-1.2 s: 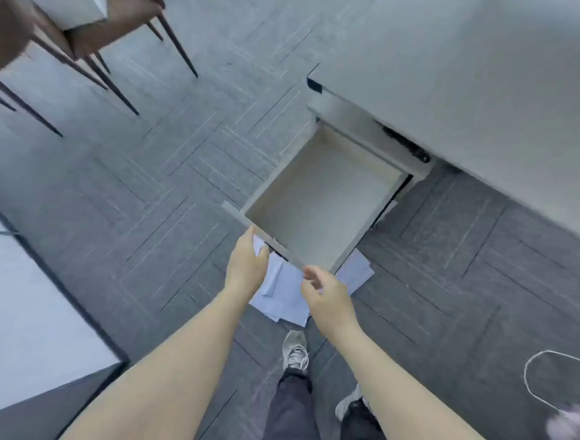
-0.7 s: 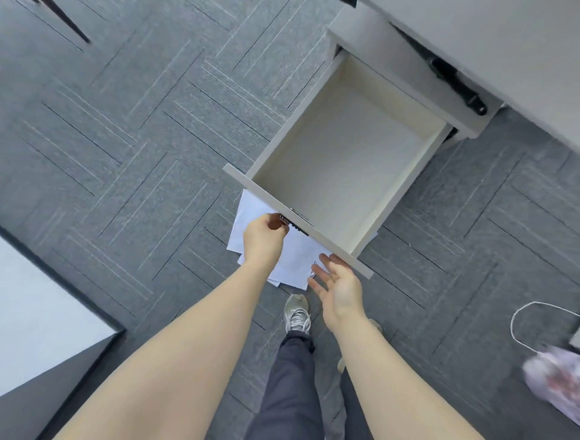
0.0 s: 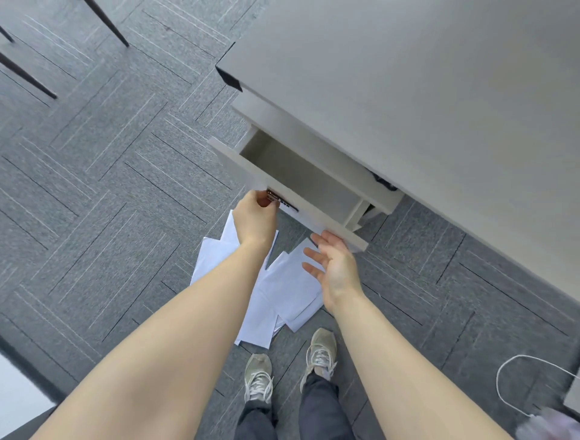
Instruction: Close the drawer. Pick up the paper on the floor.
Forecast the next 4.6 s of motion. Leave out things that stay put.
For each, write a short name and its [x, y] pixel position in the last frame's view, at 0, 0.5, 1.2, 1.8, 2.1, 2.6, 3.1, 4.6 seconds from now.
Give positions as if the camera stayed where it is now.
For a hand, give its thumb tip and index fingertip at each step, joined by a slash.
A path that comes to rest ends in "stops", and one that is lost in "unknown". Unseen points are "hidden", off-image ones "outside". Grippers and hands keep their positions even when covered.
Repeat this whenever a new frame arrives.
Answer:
light gray wooden drawer: [297, 189] [313, 180] [313, 178] [313, 178] hidden hidden hidden hidden
stack of white paper sheets: [267, 286] [267, 286] [267, 286] [267, 286] [271, 277] [269, 277] [265, 262] [272, 29]
left hand: [275, 201]/[273, 197] [300, 170]/[295, 165] [294, 182]/[282, 180] [195, 290]/[190, 285] [212, 276]/[194, 270] [216, 272]/[199, 265] [234, 262]/[226, 256] outside
right hand: [322, 246]/[321, 231] [342, 212]/[341, 199] [338, 216]/[336, 205] [276, 306]/[281, 310] [298, 298]/[316, 314] [281, 300]/[299, 309] [263, 288]/[270, 285] [141, 13]/outside

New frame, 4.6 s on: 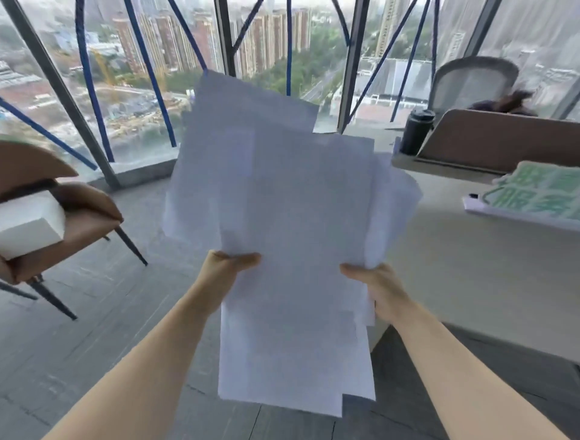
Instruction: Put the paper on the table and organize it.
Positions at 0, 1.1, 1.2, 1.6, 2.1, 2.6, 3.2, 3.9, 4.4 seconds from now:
stack of white paper sheets: [290, 245] [380, 272] [375, 271] [375, 267] [397, 163] [402, 154] [388, 200] [344, 229] [334, 241]
left hand: [261, 262]/[260, 259] [338, 202]/[337, 205] [358, 214]/[360, 217] [365, 217]/[350, 224] [382, 152]/[373, 153] [388, 153]/[387, 145] [386, 173]/[381, 174] [335, 193]/[332, 192] [316, 206]/[312, 206]
right hand: [340, 272]/[336, 262] [428, 241]/[430, 245] [422, 233]/[424, 240] [412, 230]/[413, 229] [437, 154]/[438, 148] [437, 151]/[444, 143] [419, 177]/[420, 170] [376, 195]/[373, 194] [357, 210]/[367, 210]

